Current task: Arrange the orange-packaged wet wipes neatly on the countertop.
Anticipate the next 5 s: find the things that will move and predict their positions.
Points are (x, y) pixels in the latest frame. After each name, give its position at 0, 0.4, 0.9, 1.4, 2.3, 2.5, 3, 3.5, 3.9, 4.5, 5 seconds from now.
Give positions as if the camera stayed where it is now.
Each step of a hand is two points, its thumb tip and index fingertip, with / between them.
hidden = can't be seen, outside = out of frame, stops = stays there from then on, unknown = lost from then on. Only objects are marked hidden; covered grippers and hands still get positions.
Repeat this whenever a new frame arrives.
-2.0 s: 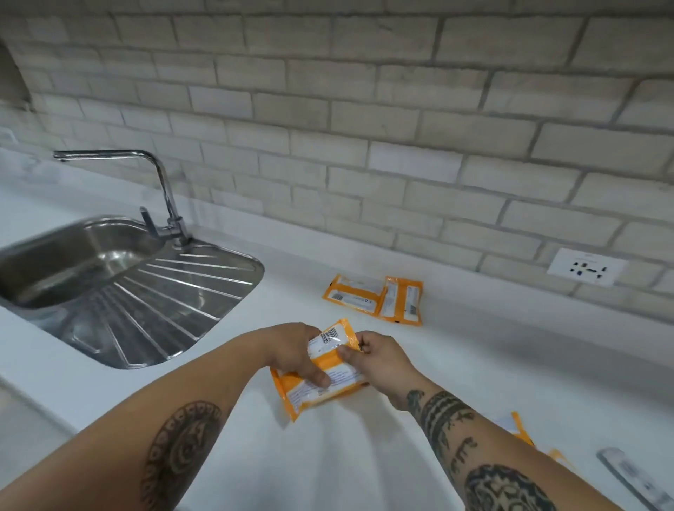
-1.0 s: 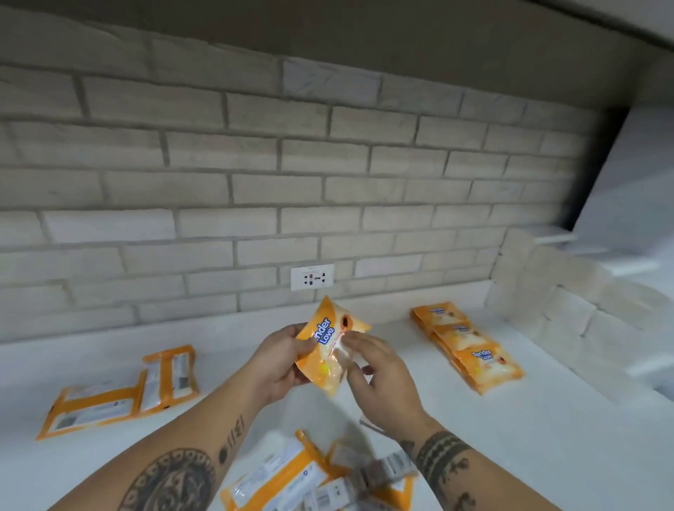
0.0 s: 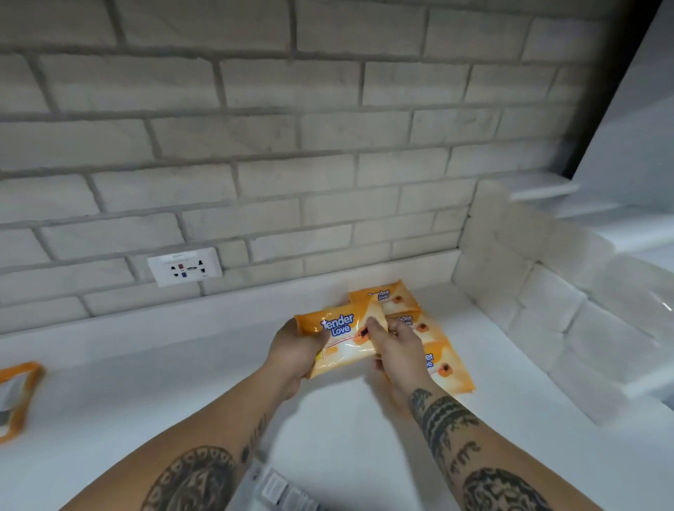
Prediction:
orange wet wipes pack: (341, 335) (378, 304) (378, 300) (379, 298) hidden hidden (379, 295) stops
orange wet wipes pack: outside outside outside outside outside outside outside outside outside (77, 395) (321, 339)
left hand: (325, 329)/(324, 327) (374, 319)/(362, 294) (373, 307)/(365, 296) (370, 299)/(361, 284) outside outside outside outside outside (68, 411)/(82, 392) (309, 350)/(298, 325)
right hand: (369, 321)/(369, 331) (400, 293)/(411, 292) (392, 300)/(390, 290) (392, 297)/(391, 285) (39, 439)/(39, 426) outside outside outside outside (138, 368)/(123, 395) (354, 332)/(357, 330)

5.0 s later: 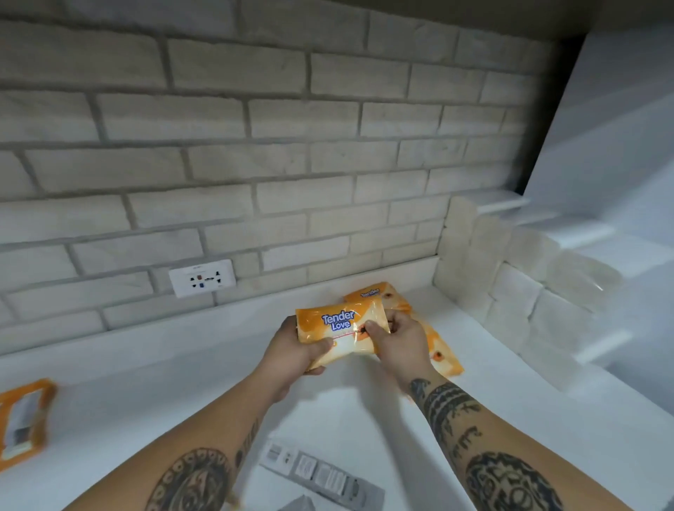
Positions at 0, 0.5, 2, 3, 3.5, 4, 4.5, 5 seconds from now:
orange wet wipes pack: (341, 330) (402, 319) (403, 318) hidden hidden hidden (400, 321) (400, 321)
orange wet wipes pack: hidden hidden hidden outside outside outside (68, 409) (366, 359)
left hand: (332, 340)/(319, 321) (402, 334)/(384, 305) (327, 330)/(321, 322) outside outside outside (119, 392)/(123, 377) (348, 356)/(335, 333)
right hand: (368, 323)/(370, 321) (415, 321)/(415, 313) (371, 321)/(363, 316) outside outside outside (152, 357)/(163, 369) (390, 334)/(392, 337)

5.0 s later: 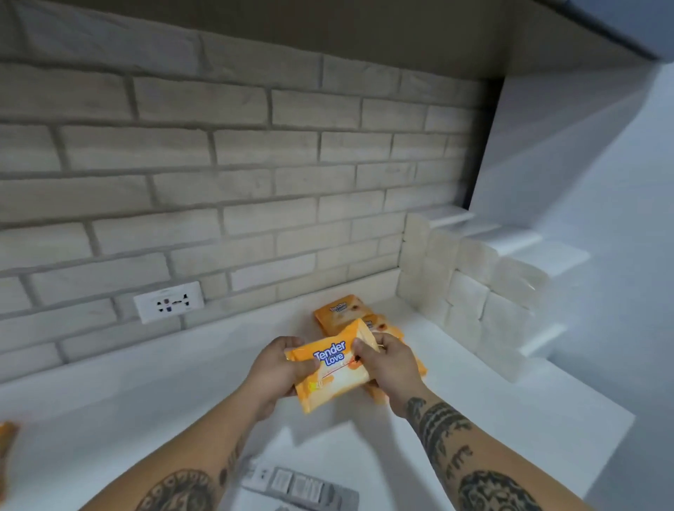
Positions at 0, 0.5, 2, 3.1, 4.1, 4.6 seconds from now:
orange wet wipes pack: (333, 366) (386, 356) (389, 365) stops
orange wet wipes pack: hidden hidden outside (206, 447) (334, 342) (344, 311)
left hand: (318, 366)/(305, 345) (382, 373)/(375, 353) outside outside/(94, 478) (329, 339)/(311, 333) (346, 324)/(337, 306)
right hand: (355, 341)/(357, 344) (404, 343)/(409, 331) outside (222, 470)/(246, 430) (359, 332)/(367, 316) (360, 315)/(360, 299)

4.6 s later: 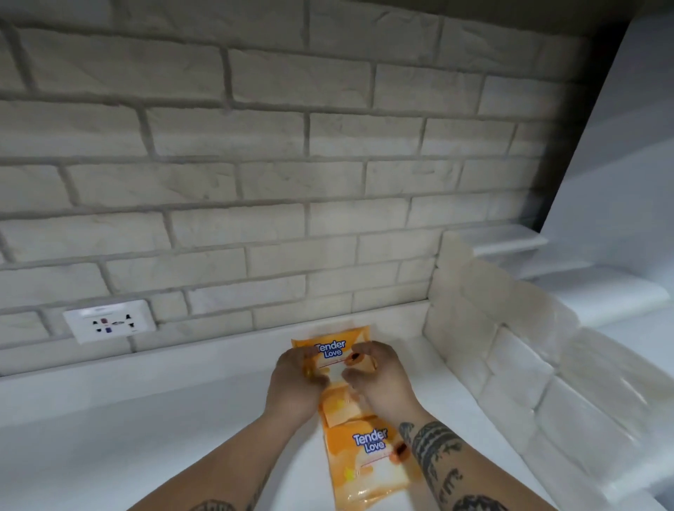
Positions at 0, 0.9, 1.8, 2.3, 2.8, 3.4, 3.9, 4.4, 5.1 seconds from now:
orange wet wipes pack: outside outside outside outside outside outside (123, 447) (286, 413) (357, 384)
left hand: (323, 381)/(319, 351) (323, 354)/(327, 341) outside outside outside outside (30, 434)/(59, 434) (246, 431)/(248, 404) (342, 408)/(336, 371)
right hand: (344, 371)/(349, 349) (355, 349)/(347, 332) outside outside outside outside (27, 450)/(72, 460) (264, 415)/(304, 400) (361, 389)/(372, 378)

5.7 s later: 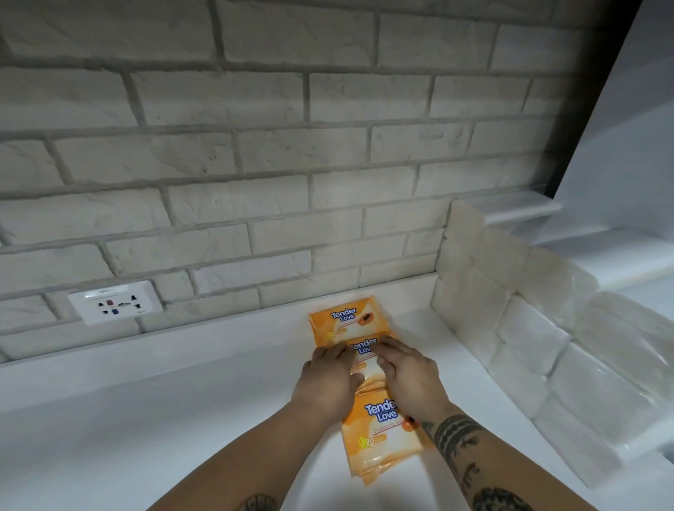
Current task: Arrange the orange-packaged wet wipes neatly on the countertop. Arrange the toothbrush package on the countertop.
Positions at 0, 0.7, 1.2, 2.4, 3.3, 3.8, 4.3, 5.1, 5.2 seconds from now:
orange wet wipes pack: outside outside outside outside (353, 459) (385, 406) (384, 417) stops
left hand: (361, 370)/(352, 344) (280, 414)/(283, 396) outside outside (322, 485)/(305, 443) (374, 426)/(372, 396) (379, 422)/(373, 404) outside outside
right hand: (382, 356)/(369, 344) (347, 392)/(333, 372) outside outside (391, 456)/(405, 444) (408, 409)/(411, 398) (404, 414)/(395, 397) outside outside

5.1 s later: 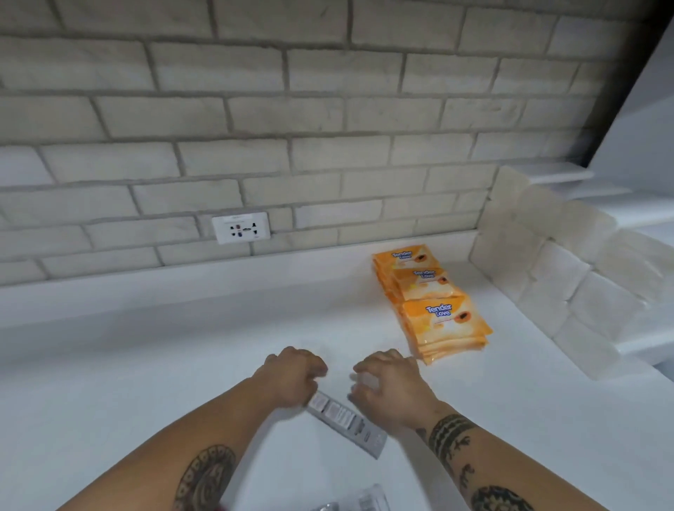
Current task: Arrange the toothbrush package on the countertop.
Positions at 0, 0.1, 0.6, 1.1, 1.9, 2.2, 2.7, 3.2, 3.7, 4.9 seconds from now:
blue toothbrush package: (345, 420) (322, 409) (297, 363) (290, 352) (311, 337) (313, 335) (297, 301) (292, 289) (289, 293) (289, 293)
green toothbrush package: (356, 503) (356, 503) (356, 503) (356, 503) (356, 503) (356, 503) (356, 503) (356, 503) (356, 503) (302, 381)
left hand: (312, 383)/(326, 372) (302, 405)/(310, 390) (256, 358)/(252, 337) (296, 339)/(296, 340) (289, 339)/(291, 332) (284, 346)/(297, 341) (301, 314)/(300, 300) (294, 302)/(295, 288) (301, 380)/(311, 363) (271, 396)/(278, 377)
right hand: (351, 385)/(353, 368) (327, 430)/(338, 399) (309, 389)/(307, 403) (299, 350)/(282, 368) (333, 334)/(339, 331) (334, 339)/(330, 330) (321, 310)/(332, 295) (319, 301)/(323, 280) (309, 418)/(318, 390) (323, 390)/(335, 350)

